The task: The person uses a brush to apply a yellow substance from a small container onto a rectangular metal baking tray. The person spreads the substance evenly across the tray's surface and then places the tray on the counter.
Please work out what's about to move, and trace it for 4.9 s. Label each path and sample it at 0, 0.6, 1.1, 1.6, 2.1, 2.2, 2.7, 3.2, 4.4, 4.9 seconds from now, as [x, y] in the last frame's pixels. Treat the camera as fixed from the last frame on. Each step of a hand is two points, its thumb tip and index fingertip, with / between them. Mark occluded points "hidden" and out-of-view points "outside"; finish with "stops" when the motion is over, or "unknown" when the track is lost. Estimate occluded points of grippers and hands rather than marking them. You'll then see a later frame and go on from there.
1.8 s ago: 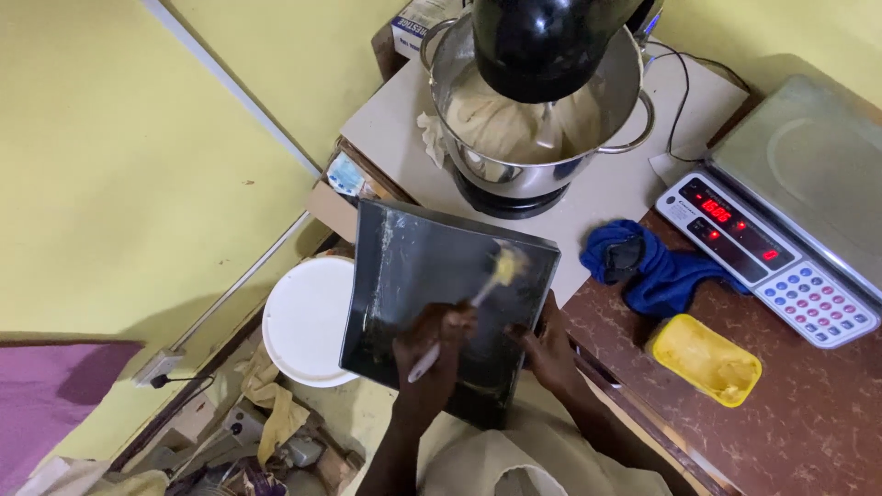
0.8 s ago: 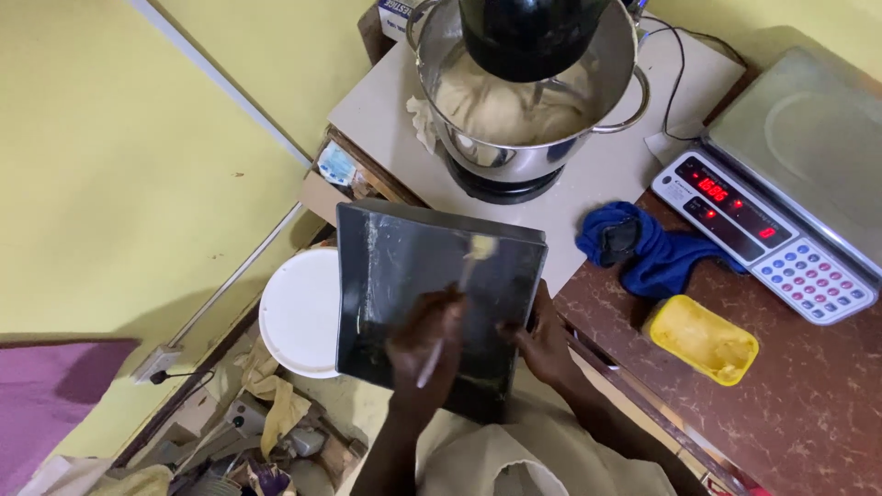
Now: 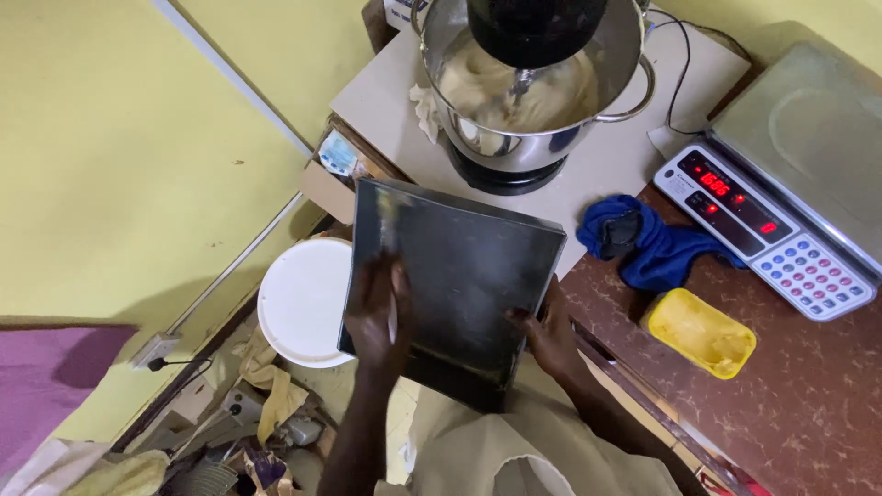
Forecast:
dark metal baking tray: [451, 289] [442, 296] [444, 292] [445, 295] [450, 293] [452, 291] [451, 292] [457, 291] [456, 262] [433, 280]
pastry brush with pale handle: [390, 265] [481, 303] [411, 278] [458, 330] [453, 343] [399, 316] [387, 317] [375, 317] [369, 319] [373, 298]
left hand: [400, 269]/[410, 269] [472, 306]/[493, 309] [413, 283]/[429, 279] [447, 338]/[456, 327] [451, 350]/[460, 349] [398, 318]/[412, 325] [383, 323]/[397, 320] [368, 320]/[390, 327] [333, 345]/[300, 330] [343, 329]/[352, 327]
right hand: [507, 300]/[540, 255] [510, 309]/[528, 260] [506, 310]/[526, 259] [506, 310]/[523, 258] [510, 311]/[528, 264] [512, 311]/[534, 264] [510, 308]/[525, 263] [514, 305]/[531, 263] [524, 290]/[535, 261] [504, 313]/[508, 271]

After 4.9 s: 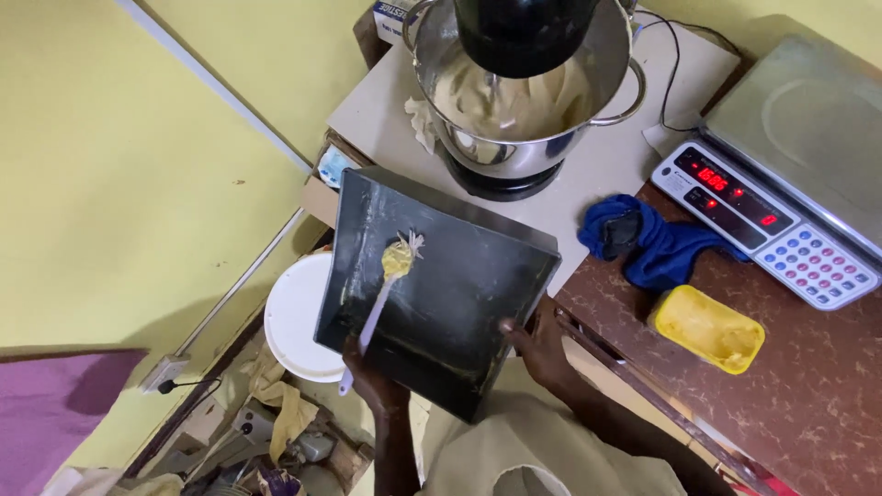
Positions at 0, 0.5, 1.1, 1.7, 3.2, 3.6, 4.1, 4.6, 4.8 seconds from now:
dark metal baking tray: [437, 289] [409, 319] [469, 291] [477, 286] [462, 298] [458, 296] [449, 297] stops
pastry brush with pale handle: [378, 310] [344, 314] [437, 329] [455, 328] [395, 267] [427, 274] [389, 270] [494, 290] [464, 280]
left hand: [350, 342]/[359, 340] [306, 324]/[298, 313] [432, 352]/[412, 330] [435, 372]/[441, 331] [415, 314]/[398, 279] [418, 306]/[421, 279] [391, 298]/[410, 286] [474, 318]/[482, 289] [453, 315]/[457, 314]
right hand: [509, 320]/[511, 277] [525, 311]/[496, 278] [544, 306]/[541, 285] [547, 304]/[561, 274] [543, 320]/[550, 291] [533, 315]/[542, 284] [535, 313]/[546, 285] [534, 312]/[540, 286] [533, 310]/[536, 286]

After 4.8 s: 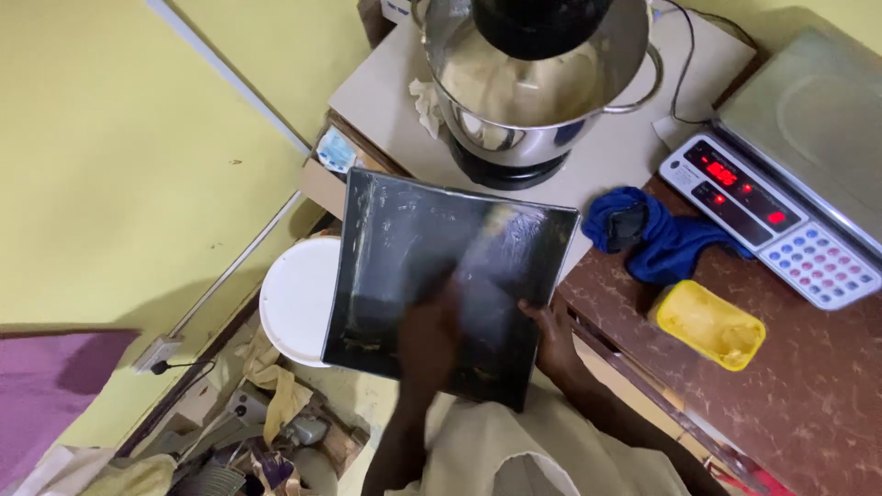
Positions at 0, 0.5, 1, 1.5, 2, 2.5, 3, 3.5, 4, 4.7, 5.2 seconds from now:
dark metal baking tray: [448, 287] [441, 291] [441, 292] [448, 282] [449, 281] [444, 293] [447, 284] [452, 286] [447, 290] [463, 280] [465, 268]
pastry brush with pale handle: [466, 269] [468, 265] [492, 269] [421, 259] [441, 265] [510, 275] [422, 259] [393, 257] [493, 273] [493, 283] [416, 294]
left hand: [454, 304]/[458, 302] [464, 291]/[461, 310] [483, 293]/[492, 281] [427, 304]/[422, 278] [445, 291]/[444, 279] [494, 309]/[503, 296] [437, 299]/[428, 315] [410, 295]/[404, 267] [487, 303]/[492, 291] [474, 321]/[468, 300] [391, 325]/[393, 338]
right hand: [534, 302]/[538, 277] [516, 301]/[516, 277] [516, 301]/[520, 263] [534, 304]/[540, 276] [524, 307]/[531, 277] [526, 307]/[533, 279] [527, 306]/[531, 275] [534, 307]/[536, 281] [530, 316]/[538, 286] [532, 300]/[543, 270] [522, 298]/[540, 260]

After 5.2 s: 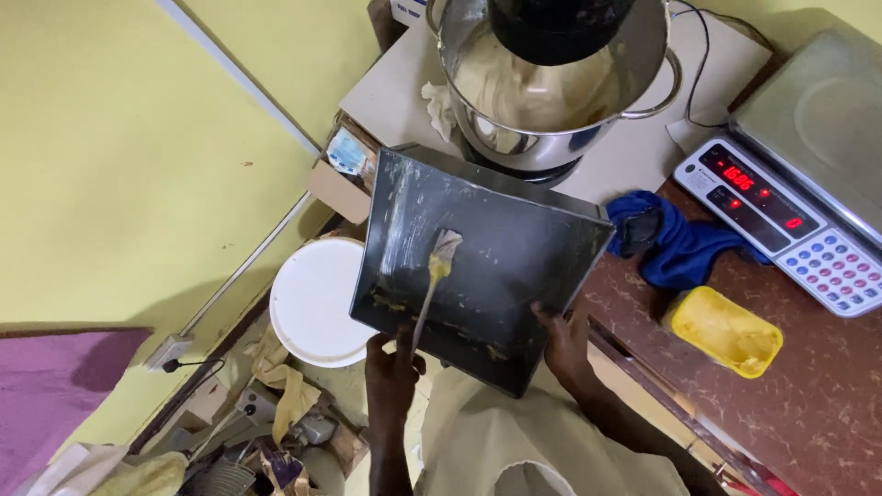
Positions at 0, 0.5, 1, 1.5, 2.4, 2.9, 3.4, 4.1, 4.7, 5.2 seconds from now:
dark metal baking tray: [478, 271] [463, 265] [461, 305] [483, 276] [457, 296] [465, 293] [462, 294] [463, 283] [471, 280] [486, 261]
pastry brush with pale handle: [429, 298] [403, 290] [417, 269] [418, 256] [521, 276] [405, 267] [429, 273] [392, 241] [487, 271] [460, 289]
left hand: [404, 329]/[406, 341] [366, 320]/[373, 330] [371, 271]/[366, 276] [420, 289]/[421, 274] [497, 315]/[509, 281] [433, 307]/[428, 288] [431, 310]/[429, 280] [404, 285]/[391, 252] [471, 315]/[475, 303] [421, 318]/[428, 364]
right hand: [537, 302]/[554, 263] [574, 304]/[567, 283] [530, 283]/[524, 268] [556, 296]/[560, 271] [535, 304]/[543, 269] [547, 307]/[552, 279] [543, 302]/[550, 276] [539, 303]/[539, 278] [540, 298]/[546, 270] [541, 293]/[555, 264]

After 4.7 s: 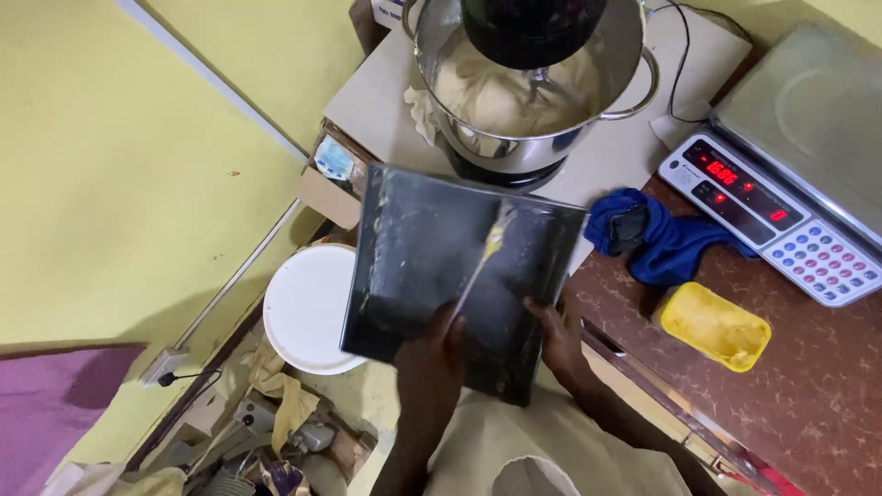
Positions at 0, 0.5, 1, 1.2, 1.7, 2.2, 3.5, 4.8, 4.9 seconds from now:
dark metal baking tray: [462, 282] [475, 263] [455, 278] [457, 303] [485, 291] [461, 305] [455, 306] [458, 298] [460, 294]
pastry brush with pale handle: [475, 274] [451, 291] [420, 320] [419, 313] [402, 272] [520, 288] [439, 291] [463, 278] [446, 276]
left hand: [461, 319]/[465, 306] [413, 322]/[422, 368] [366, 328]/[365, 353] [357, 316]/[353, 338] [400, 315]/[407, 310] [503, 322]/[506, 314] [442, 327]/[439, 311] [461, 316]/[455, 298] [448, 318]/[442, 284]
right hand: [530, 298]/[537, 269] [531, 294]/[545, 264] [635, 252]/[566, 244] [556, 302]/[523, 269] [567, 291]/[569, 276] [542, 299]/[533, 292] [537, 293]/[547, 261] stops

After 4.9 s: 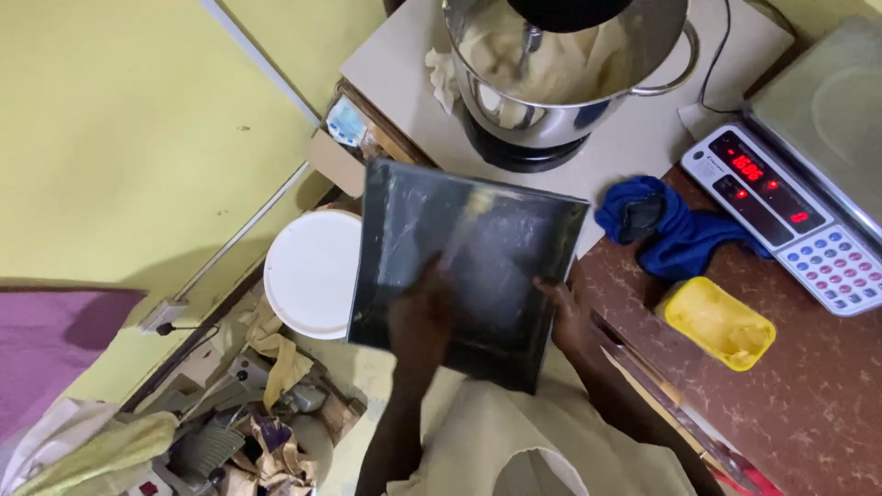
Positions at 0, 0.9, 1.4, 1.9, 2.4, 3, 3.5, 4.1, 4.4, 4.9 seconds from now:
dark metal baking tray: [463, 271] [457, 246] [451, 277] [477, 278] [503, 278] [540, 278] [535, 290] [474, 316] [471, 317] [493, 296]
pastry brush with pale handle: [452, 251] [368, 256] [394, 238] [383, 250] [508, 256] [572, 262] [460, 255] [467, 289] [486, 288] [553, 267]
left hand: [449, 293]/[447, 258] [372, 309]/[360, 297] [347, 279]/[346, 259] [380, 297]/[380, 294] [504, 289]/[503, 290] [564, 301]/[564, 295] [469, 291]/[483, 284] [474, 332]/[471, 322] [478, 336]/[487, 334] [531, 317]/[533, 292]
right hand: [547, 275]/[554, 242] [566, 294]/[564, 299] [531, 292]/[532, 256] [543, 314]/[536, 282] [572, 334]/[582, 289] [616, 326]/[629, 277] [607, 328]/[609, 290] [536, 365]/[544, 321] [538, 356]/[541, 317] [570, 334]/[567, 306]

